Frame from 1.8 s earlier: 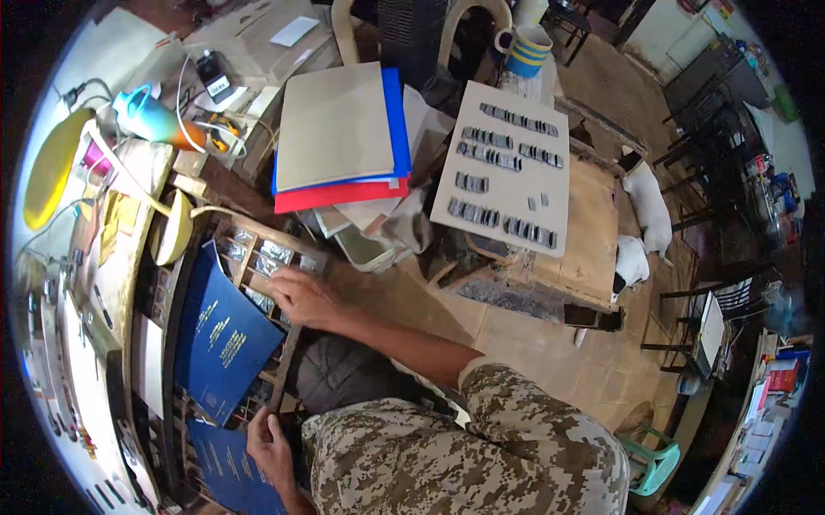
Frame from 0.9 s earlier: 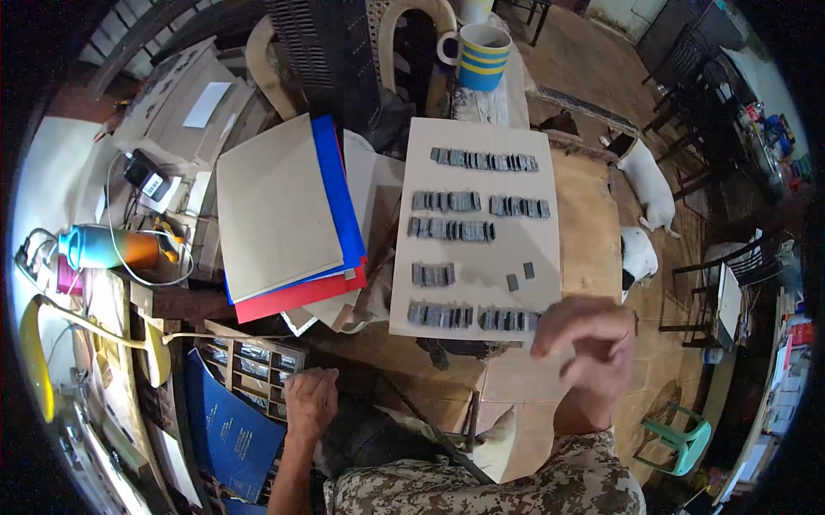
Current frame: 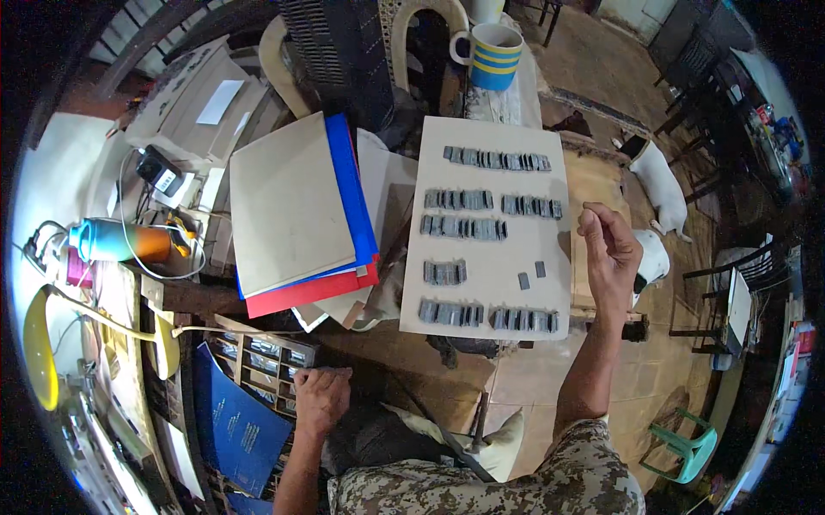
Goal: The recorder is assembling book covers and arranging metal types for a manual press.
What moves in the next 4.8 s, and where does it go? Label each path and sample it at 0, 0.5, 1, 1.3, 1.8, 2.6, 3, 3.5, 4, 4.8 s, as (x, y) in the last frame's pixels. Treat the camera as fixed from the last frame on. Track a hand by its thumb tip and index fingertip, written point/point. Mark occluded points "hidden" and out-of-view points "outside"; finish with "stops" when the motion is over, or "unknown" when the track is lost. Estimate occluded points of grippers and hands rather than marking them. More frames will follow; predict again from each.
beige cardboard sheet: (489, 227) (489, 227) (489, 227) (489, 227) (489, 227) (489, 227) (489, 227) (489, 227) (489, 227) (475, 239)
right hand: (584, 218)/(584, 208) (584, 210)/(581, 200) (582, 204)/(581, 195) (583, 203)/(582, 194) (580, 191)/(577, 182) (575, 191)/(574, 180) (555, 172)/(559, 137) (540, 173)/(543, 133) (582, 220)/(563, 210) (577, 238)/(568, 212)

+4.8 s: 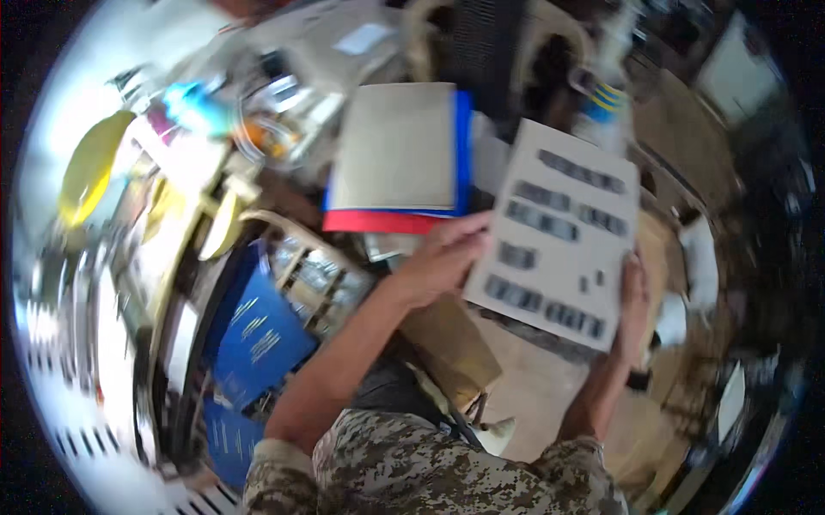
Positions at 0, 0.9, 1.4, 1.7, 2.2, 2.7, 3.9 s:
beige cardboard sheet: (558, 232) (208, 369) (163, 421) (154, 416) (141, 392) (140, 386) (143, 376)
left hand: (492, 244)/(503, 220) (182, 452)/(173, 400) (167, 485)/(157, 454) (164, 476)/(157, 446) (153, 453)/(153, 433) (184, 472)/(165, 450) (188, 463)/(158, 451)
right hand: (632, 265)/(630, 245) (242, 314)/(225, 268) (150, 359)/(162, 346) (152, 374)/(170, 377) (150, 360)/(163, 376) (148, 354)/(163, 372) (183, 363)/(194, 384)

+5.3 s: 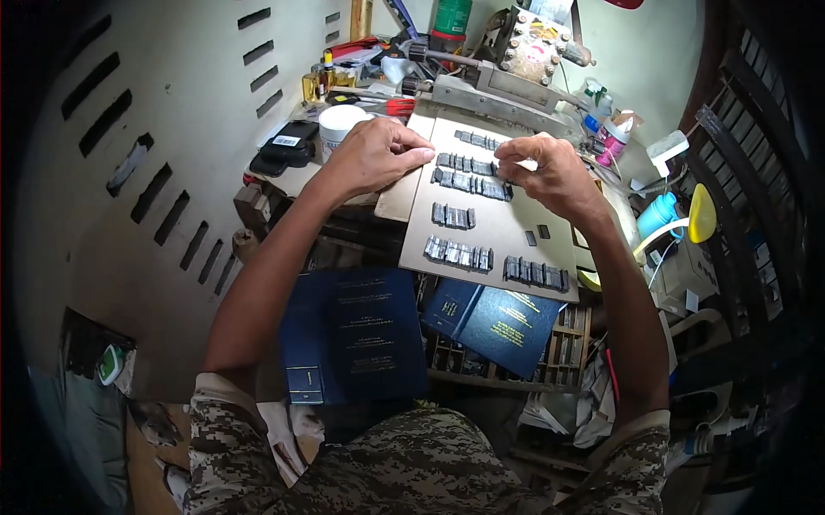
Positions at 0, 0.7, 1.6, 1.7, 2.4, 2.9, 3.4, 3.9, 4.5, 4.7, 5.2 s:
left hand: (426, 156)/(424, 150) (433, 163)/(431, 156) (433, 152)/(436, 146) (431, 152)/(435, 143) (442, 156)/(441, 146) (488, 158)/(494, 151) (508, 175)/(510, 175) (514, 164)/(507, 166) (429, 171)/(442, 153) (435, 183)/(449, 160) (446, 169)/(458, 144)
right hand: (505, 175)/(500, 161) (498, 178)/(498, 167) (517, 153)/(514, 149) (533, 154)/(530, 150) (576, 182)/(572, 178) (567, 197)/(565, 187) (547, 193)/(547, 184) (546, 179)/(549, 170) (522, 206)/(516, 176) (507, 203)/(500, 170) (500, 183)/(493, 152)

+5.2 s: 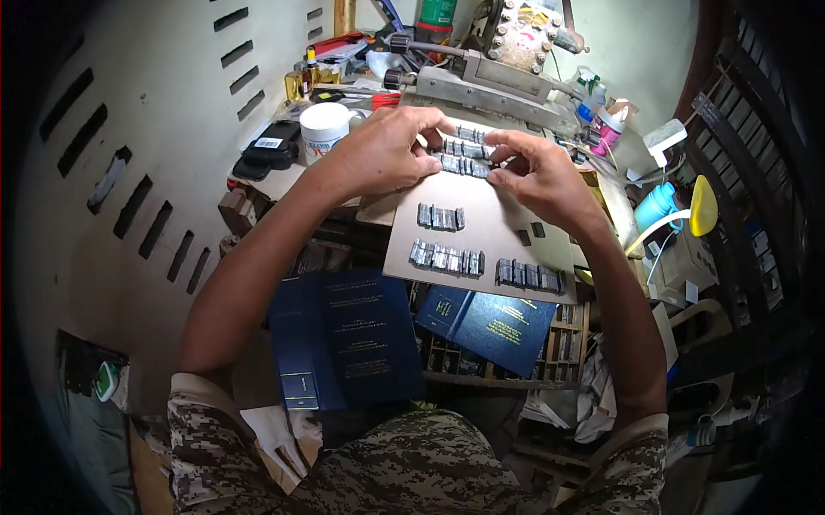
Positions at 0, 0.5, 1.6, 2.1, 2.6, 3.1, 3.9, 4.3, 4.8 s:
short row of metal type: (441, 218) (441, 218) (441, 218) (441, 218) (441, 218) (441, 218) (441, 218) (446, 210) (448, 195)
left hand: (433, 166)/(446, 140) (412, 141)/(423, 127) (403, 126)/(416, 104) (393, 130)/(407, 108) (394, 132)/(409, 115) (390, 133)/(403, 108) (423, 228)/(438, 172) (433, 216)/(446, 164) (434, 200)/(446, 154)
right hand: (492, 179)/(484, 147) (505, 158)/(496, 142) (587, 154)/(569, 131) (712, 332)/(716, 247) (683, 422)/(683, 388) (562, 283)/(535, 241) (469, 232)/(446, 170) (463, 225)/(447, 160) (464, 209)/(445, 147)

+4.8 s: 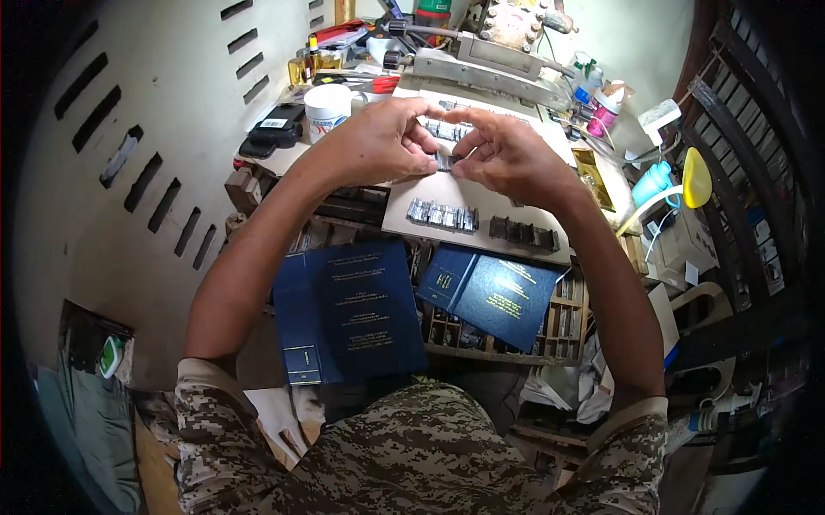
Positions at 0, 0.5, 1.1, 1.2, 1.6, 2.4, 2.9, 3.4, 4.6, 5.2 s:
left hand: (431, 168)/(443, 127) (364, 190)/(365, 158) (342, 325)/(345, 304) (342, 326)/(345, 304) (349, 323)/(350, 298) unknown
right hand: (460, 176)/(441, 120) (560, 195)/(561, 156) (522, 326)/(521, 323) (521, 327)/(520, 323) (519, 325)/(519, 324) (519, 325)/(519, 322) (519, 325)/(519, 322) (518, 325)/(517, 322) (519, 329)/(522, 322) (577, 273)/(590, 244)

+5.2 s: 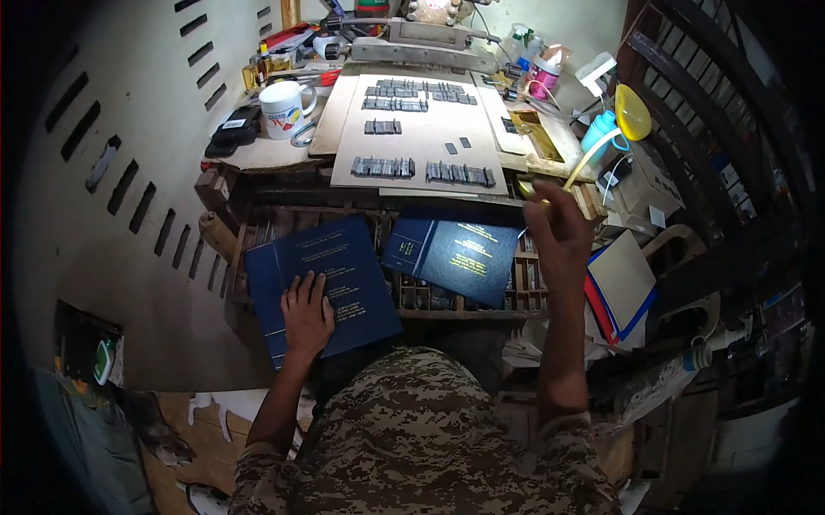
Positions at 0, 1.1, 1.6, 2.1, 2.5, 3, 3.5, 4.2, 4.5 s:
right hand: (525, 212)/(532, 184) (532, 207)/(537, 187) (472, 292)/(469, 285) stops

